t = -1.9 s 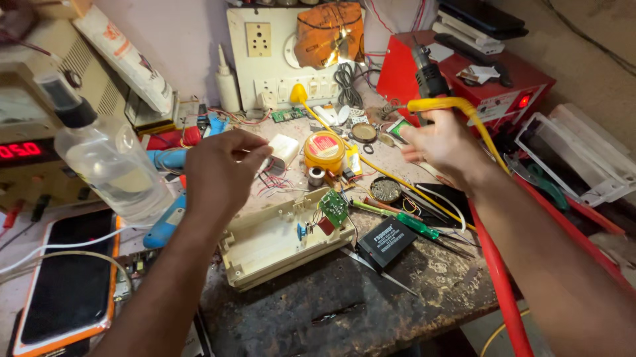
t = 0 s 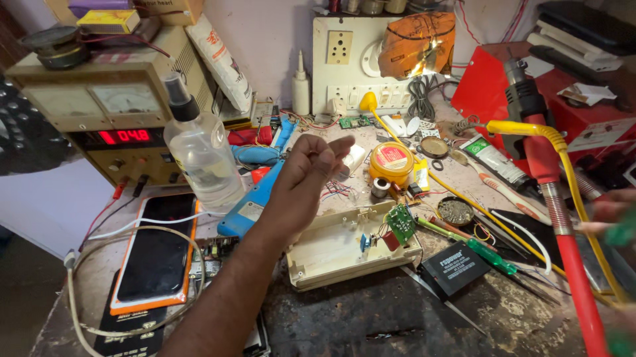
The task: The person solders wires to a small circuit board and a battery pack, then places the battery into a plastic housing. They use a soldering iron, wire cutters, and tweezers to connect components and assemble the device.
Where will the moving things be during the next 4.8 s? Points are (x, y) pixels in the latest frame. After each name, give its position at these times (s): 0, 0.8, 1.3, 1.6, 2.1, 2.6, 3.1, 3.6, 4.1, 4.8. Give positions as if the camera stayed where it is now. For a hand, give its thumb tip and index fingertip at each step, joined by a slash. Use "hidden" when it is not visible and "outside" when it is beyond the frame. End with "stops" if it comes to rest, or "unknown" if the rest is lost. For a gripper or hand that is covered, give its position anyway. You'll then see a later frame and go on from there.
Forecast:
green-handled wire cutters: (606, 216) (404, 156) (389, 143) (393, 140) (386, 152) (362, 192) (350, 198) (354, 202) (359, 206) (370, 192)
thin red wire: hidden hidden hidden hidden (330, 156) (306, 141) (292, 141) (297, 144) (309, 157) (302, 152)
left hand: (329, 151)/(331, 157) (299, 139)/(302, 141) (309, 155)/(310, 153) (297, 145)/(297, 141) (317, 163)/(321, 157) (299, 149)/(302, 148) (299, 151)/(308, 154) (303, 156)/(311, 161) stops
right hand: (504, 270)/(575, 181) (439, 177)/(379, 135) (441, 134)/(366, 124) (442, 140)/(369, 122) (435, 152)/(364, 137) (393, 173)/(346, 181) (372, 183)/(336, 188) (375, 194)/(337, 195) (376, 199)/(339, 202) (399, 191)/(352, 186)

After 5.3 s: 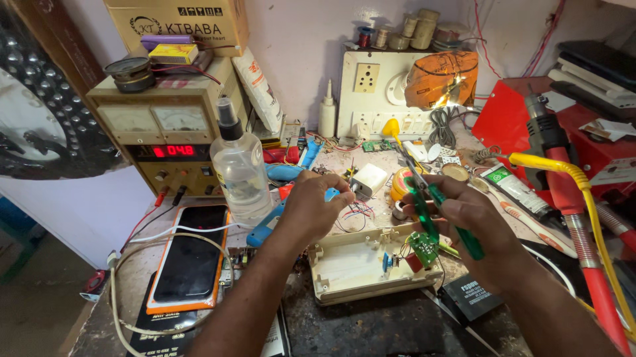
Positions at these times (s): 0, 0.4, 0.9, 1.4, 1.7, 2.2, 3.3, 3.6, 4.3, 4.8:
green-handled wire cutters: (432, 203) (474, 207) (501, 209) (497, 208) (506, 201) (490, 198) (508, 201) (472, 215) (450, 210) (450, 210)
thin red wire: (353, 198) (374, 203) (416, 213) (437, 212) (424, 204) (429, 204) (417, 185) (429, 198) (422, 196) (420, 197)
left hand: (352, 198)/(346, 192) (370, 180)/(364, 192) (399, 217)/(387, 232) (421, 217)/(424, 216) (413, 206)/(415, 205) (417, 209)/(416, 203) (412, 190)/(412, 176) (405, 186)/(410, 178) (416, 198)/(421, 190) (417, 201)/(419, 195)
right hand: (447, 205)/(411, 185) (458, 224)/(455, 185) (456, 218)/(479, 191) (454, 210)/(480, 195) (469, 195)/(491, 186) (449, 205)/(468, 191) (462, 201)/(487, 193) (437, 224)/(454, 216) (441, 230)/(457, 190) (442, 229)/(464, 189)

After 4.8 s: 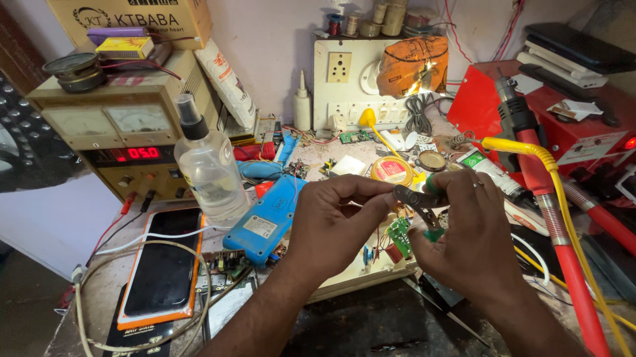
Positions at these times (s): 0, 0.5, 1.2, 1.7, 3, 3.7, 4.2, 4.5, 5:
green-handled wire cutters: (424, 207) (428, 209) (423, 210) (501, 195) hidden (438, 318) (399, 336) (387, 337) (390, 320)
thin red wire: (394, 196) (398, 200) (392, 200) (386, 197) (388, 180) (362, 179) (366, 185) (376, 194) (398, 210)
left hand: (390, 201)/(393, 193) (393, 203)/(394, 195) (388, 201)/(389, 199) (381, 195)/(382, 192) (369, 174)/(383, 173) (348, 169)/(356, 168) (352, 172)/(356, 170) (365, 180)/(367, 180) (367, 186)/(369, 188)
right hand: (418, 226)/(437, 185) (419, 225)/(442, 190) (416, 227)/(437, 193) (483, 208)/(480, 189) (530, 297)/(548, 242) (421, 335)/(446, 292) outside/(401, 309) (395, 324)/(415, 282) (421, 222)/(430, 212)

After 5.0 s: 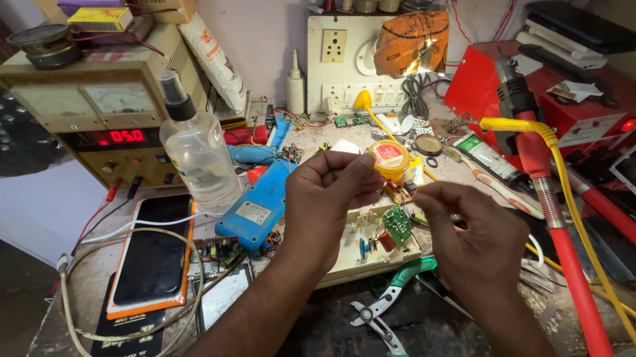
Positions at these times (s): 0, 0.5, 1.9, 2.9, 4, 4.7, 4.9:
left hand: (363, 161)/(365, 164) (391, 188)/(392, 170) (392, 198)/(392, 194) (389, 188)/(388, 190) (385, 172)/(386, 160) (398, 190)/(394, 192) (399, 191)/(396, 194)
right hand: (418, 197)/(428, 188) (405, 181)/(410, 176) (406, 198)/(435, 173) (405, 195)/(427, 159) (421, 184)/(453, 160) (405, 198)/(434, 176) (404, 198)/(431, 178)

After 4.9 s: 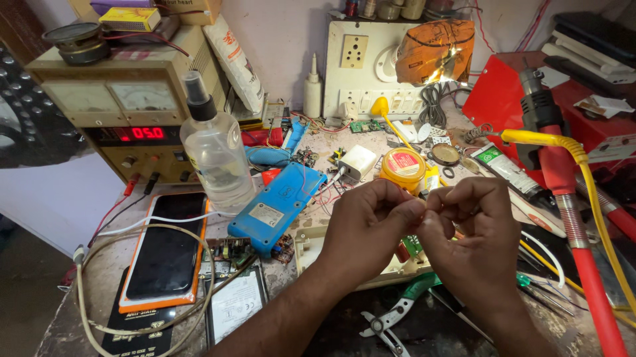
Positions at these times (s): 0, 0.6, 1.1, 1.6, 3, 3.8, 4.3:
left hand: (420, 207)/(416, 209) (410, 195)/(412, 201) (405, 191)/(409, 198) (418, 200)/(419, 206) (410, 188)/(418, 198) (422, 194)/(422, 185) (418, 196)/(420, 193)
right hand: (424, 214)/(455, 195) (430, 211)/(452, 185) (427, 211)/(463, 180) (435, 212)/(471, 192) (450, 210)/(471, 184) (440, 212)/(484, 191) (437, 214)/(443, 201)

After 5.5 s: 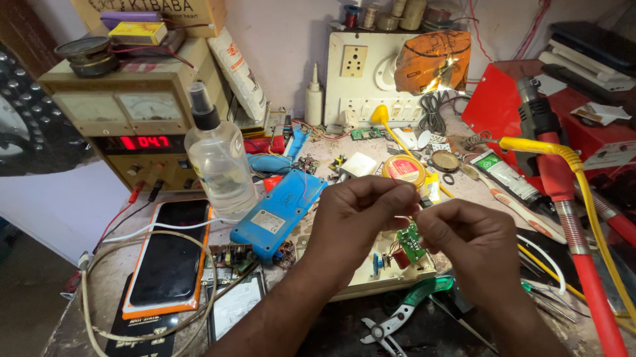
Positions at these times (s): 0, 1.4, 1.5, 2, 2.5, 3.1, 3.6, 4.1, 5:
green-handled wire cutters: (401, 316) outside outside (445, 250) (431, 258) (453, 247) (447, 256) (458, 263) (465, 269)
thin red wire: (415, 210) (396, 211) (396, 210) (409, 211) (408, 212) (422, 220) (417, 215) (420, 218) (390, 186)
left hand: (406, 194)/(413, 190) (380, 193)/(392, 199) (382, 193)/(392, 198) (397, 200)/(404, 202) (399, 210)/(404, 210) (409, 216)/(414, 213) (407, 216)/(412, 211) (408, 225)/(413, 220) (365, 174)/(366, 172)
right hand: (423, 219)/(418, 221) outside/(392, 343) outside/(398, 345) (426, 316)/(453, 214) (417, 302)/(425, 206) (434, 281)/(435, 212) (444, 292)/(431, 204) (457, 293)/(433, 212) (461, 306)/(446, 217)

